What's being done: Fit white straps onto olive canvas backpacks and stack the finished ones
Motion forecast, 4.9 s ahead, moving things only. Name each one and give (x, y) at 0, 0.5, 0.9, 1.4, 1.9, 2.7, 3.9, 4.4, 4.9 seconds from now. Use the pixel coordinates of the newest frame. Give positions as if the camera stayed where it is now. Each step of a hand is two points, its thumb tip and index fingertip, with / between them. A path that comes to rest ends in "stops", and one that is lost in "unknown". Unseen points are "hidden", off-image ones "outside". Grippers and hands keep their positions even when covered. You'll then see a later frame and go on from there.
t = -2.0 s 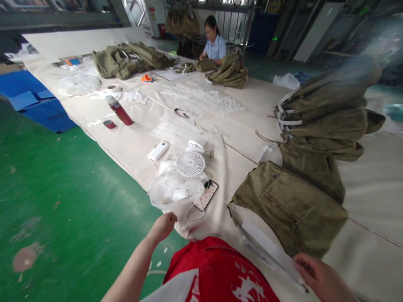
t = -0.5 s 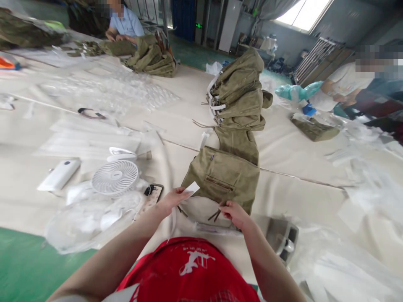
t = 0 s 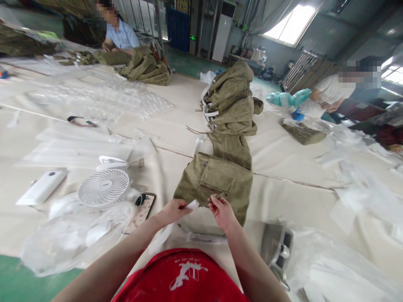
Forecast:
long white strap: (184, 211) (183, 215) (190, 213) (187, 216) (198, 210) (203, 212) (204, 212) (208, 215) (206, 212)
left hand: (192, 211)/(184, 214) (195, 214)/(185, 215) (198, 215)/(188, 217) (209, 207)/(197, 213) (216, 201)/(209, 208) (221, 199)/(212, 205) unknown
right hand: (212, 198)/(213, 198) (211, 198)/(211, 199) (203, 206)/(205, 209) (211, 200)/(213, 207) (225, 201)/(221, 196) (224, 199)/(222, 201) (225, 196)/(221, 200) (227, 194)/(225, 196) (225, 192)/(223, 201)

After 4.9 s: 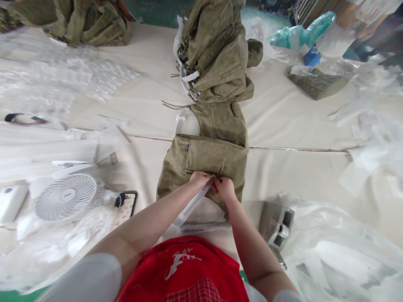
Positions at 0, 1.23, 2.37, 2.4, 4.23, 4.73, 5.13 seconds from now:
long white strap: (195, 202) (211, 179) (187, 198) (187, 199) hidden (190, 206) (187, 204)
right hand: (215, 177)/(214, 188) (213, 177)/(212, 184) (213, 178)/(211, 184) (213, 178)/(211, 183) (278, 266)/(275, 270) (242, 226)/(242, 232) (209, 183)/(211, 190)

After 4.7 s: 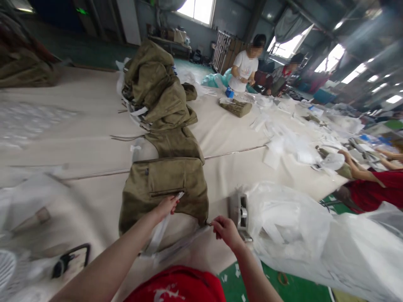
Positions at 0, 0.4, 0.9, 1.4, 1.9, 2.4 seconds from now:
long white strap: (161, 228) (157, 229) (156, 237) (158, 243) (141, 227) (138, 224)
right hand: (211, 223)/(213, 229) (176, 199)/(179, 205) (178, 206)/(177, 211) (174, 207)/(177, 211) (174, 199)/(177, 209) (180, 195)/(178, 208)

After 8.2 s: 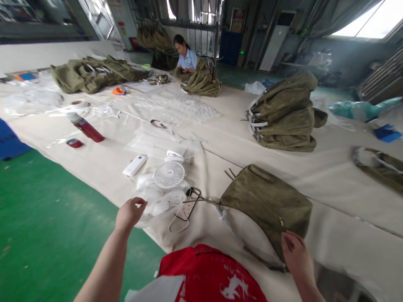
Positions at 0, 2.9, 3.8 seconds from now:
olive canvas bag: (269, 204) (247, 206) (243, 208)
short white strip: hidden (241, 209) (251, 222)
left hand: (147, 202)/(145, 204) (242, 208)/(240, 210) (251, 222)/(249, 226)
right hand: (282, 237)/(281, 235) (270, 216)/(269, 218) (254, 229)/(253, 233)

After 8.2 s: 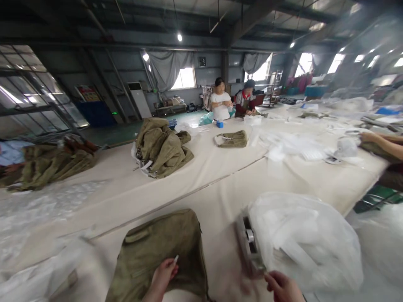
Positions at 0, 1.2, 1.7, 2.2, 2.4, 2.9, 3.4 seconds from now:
short white strip: (176, 259) hidden hidden (174, 268) (174, 272) (173, 270) hidden
left hand: (180, 258)/(177, 263) (169, 278)/(173, 263) unknown

